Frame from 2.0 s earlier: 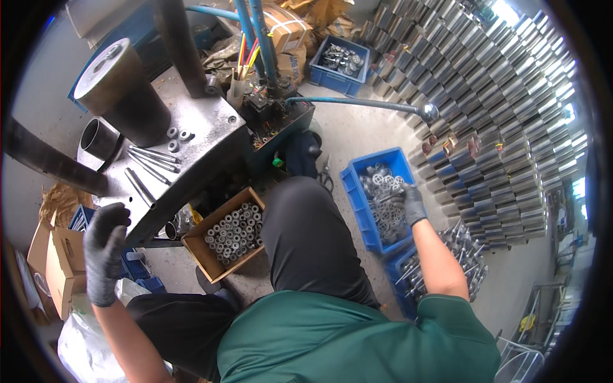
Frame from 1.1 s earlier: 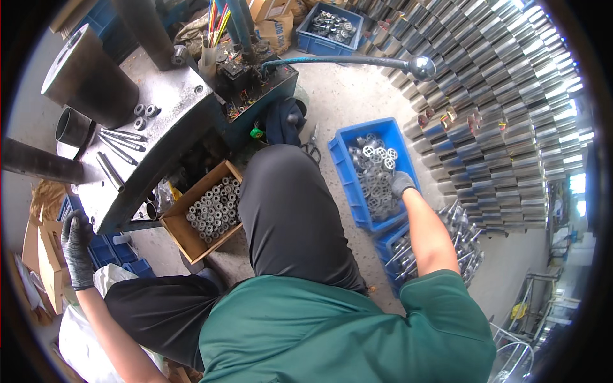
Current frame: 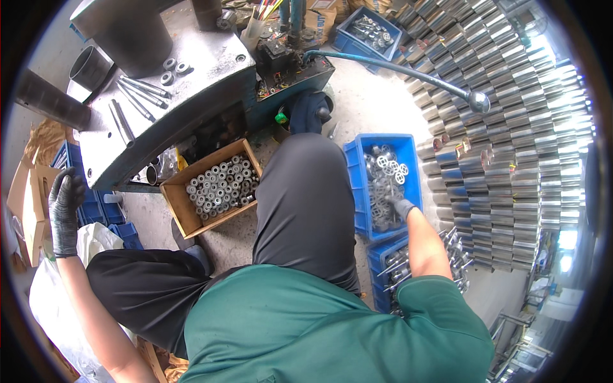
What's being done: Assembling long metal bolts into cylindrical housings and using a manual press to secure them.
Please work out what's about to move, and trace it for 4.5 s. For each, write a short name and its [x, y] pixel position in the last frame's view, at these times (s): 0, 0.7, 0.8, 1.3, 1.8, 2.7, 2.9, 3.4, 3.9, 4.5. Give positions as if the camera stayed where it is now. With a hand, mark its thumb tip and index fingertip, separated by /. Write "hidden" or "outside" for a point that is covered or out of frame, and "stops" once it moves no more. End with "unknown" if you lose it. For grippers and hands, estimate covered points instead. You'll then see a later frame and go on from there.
long metal bolt with collar: [392, 199] [392, 214] [392, 218] [431, 166] [189, 167] [105, 120] [55, 96] hidden hidden hidden
blue press lever with ball knob: [400, 69] [400, 69] [400, 69] [400, 69] [376, 63] [365, 69] [361, 72] [357, 74] [361, 83] [363, 101]
left hand: [67, 177]/[72, 169] [70, 169]/[76, 160] [70, 165]/[76, 155] [213, 192]/[203, 139] [210, 179]/[207, 173] [136, 144]/[146, 145] [82, 98]/[89, 88] outside unknown
right hand: [385, 195]/[386, 198] [387, 208]/[387, 212] [388, 212]/[390, 214] [403, 176]/[371, 148] [397, 56]/[389, 45] [393, 97]/[396, 73] [379, 106]/[384, 80] [377, 103]/[383, 82] [380, 129]/[384, 106] [385, 167]/[389, 157]

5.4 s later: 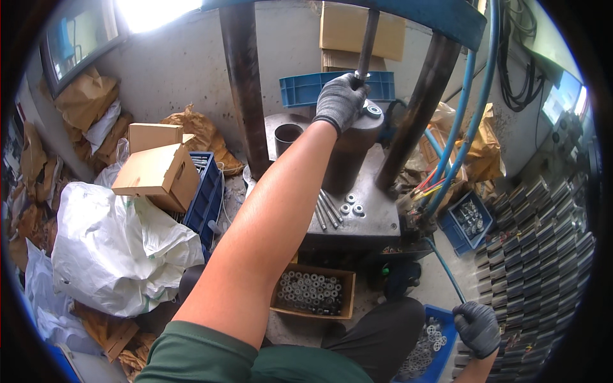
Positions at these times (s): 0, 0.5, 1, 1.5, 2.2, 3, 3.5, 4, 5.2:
blue press lever with ball knob: [451, 279] [479, 231] [447, 283] [454, 281] [454, 283] [453, 276] [453, 280] [477, 234] [453, 264]
left hand: [368, 87]/[363, 83] [374, 84]/[360, 79] [360, 69]/[362, 77] [358, 73]/[359, 79] [358, 78]/[359, 83] [357, 78]/[357, 82] [356, 77]/[358, 81] [357, 77]/[359, 79] [352, 232]/[354, 218]
right hand: [458, 320]/[458, 312] [528, 191]/[528, 178] [444, 335]/[447, 330] [457, 321]/[457, 313] [455, 324]/[455, 317] [459, 314]/[459, 306] [457, 321]/[456, 312] [519, 192]/[518, 182] [470, 283]/[474, 270]

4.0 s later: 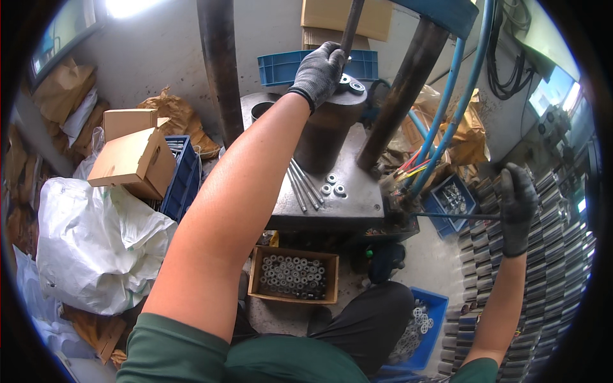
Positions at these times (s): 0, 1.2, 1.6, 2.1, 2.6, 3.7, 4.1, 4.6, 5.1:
long metal bolt with collar: [349, 38] [350, 36] [350, 36] [350, 36] [350, 36] [320, 45] [311, 40] [331, 29] [329, 33]
blue press lever with ball knob: [465, 216] [440, 246] [461, 260] [461, 260] [461, 260] [461, 260] [461, 260] [461, 260] [460, 248]
small round metal ring: [326, 190] [325, 189] [325, 181] [325, 167] [361, 85] [351, 81] [348, 82] [358, 85] [358, 85]
left hand: [338, 52]/[341, 55] [333, 213]/[334, 199] [357, 222]/[357, 206] [333, 171]/[335, 160] [331, 193]/[334, 180] [342, 46]/[338, 49] [330, 41]/[327, 47] [350, 42]/[343, 43] [344, 35]/[337, 40]
right hand: [507, 176]/[507, 165] [458, 266]/[462, 253] [390, 255]/[390, 240] [342, 178]/[341, 162] [360, 88]/[364, 82] [348, 87]/[350, 83] [343, 86]/[352, 75] [389, 183]/[391, 167] [478, 254]/[485, 248]

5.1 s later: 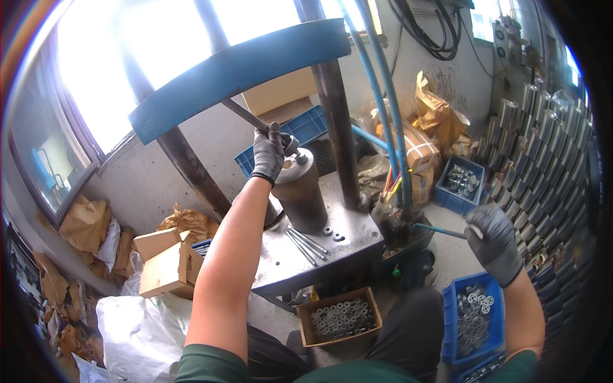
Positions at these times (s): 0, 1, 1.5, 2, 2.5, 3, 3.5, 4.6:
long metal bolt with collar: [262, 127] [279, 112] stops
blue press lever with ball knob: [449, 233] [445, 212] [445, 241] [443, 255] [447, 252] [442, 202] [444, 251] [445, 250]
left hand: [274, 121]/[274, 126] [292, 112]/[288, 118] stops
right hand: [469, 227]/[471, 219] [456, 177]/[456, 172] [458, 268]/[458, 257] [459, 304]/[465, 299] [463, 291]/[462, 283] [447, 148]/[445, 126] [462, 299]/[464, 292] [460, 291]/[461, 284]

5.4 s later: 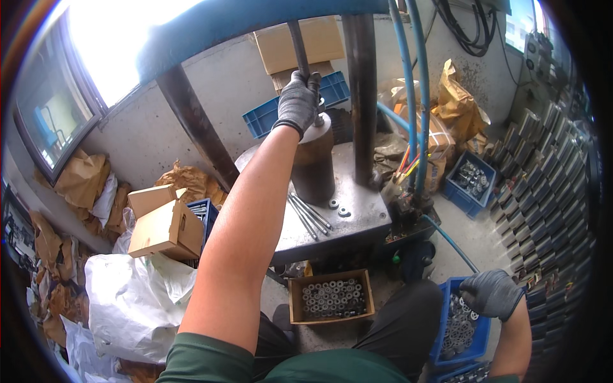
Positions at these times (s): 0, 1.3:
long metal bolt with collar: [305, 71] [294, 212]
blue press lever with ball knob: [456, 248] [462, 228]
small round metal ring: [319, 121] [327, 264]
left hand: [319, 73]/[313, 80] [295, 209]/[311, 220]
right hand: [466, 296]/[466, 287] [488, 214]/[480, 203]

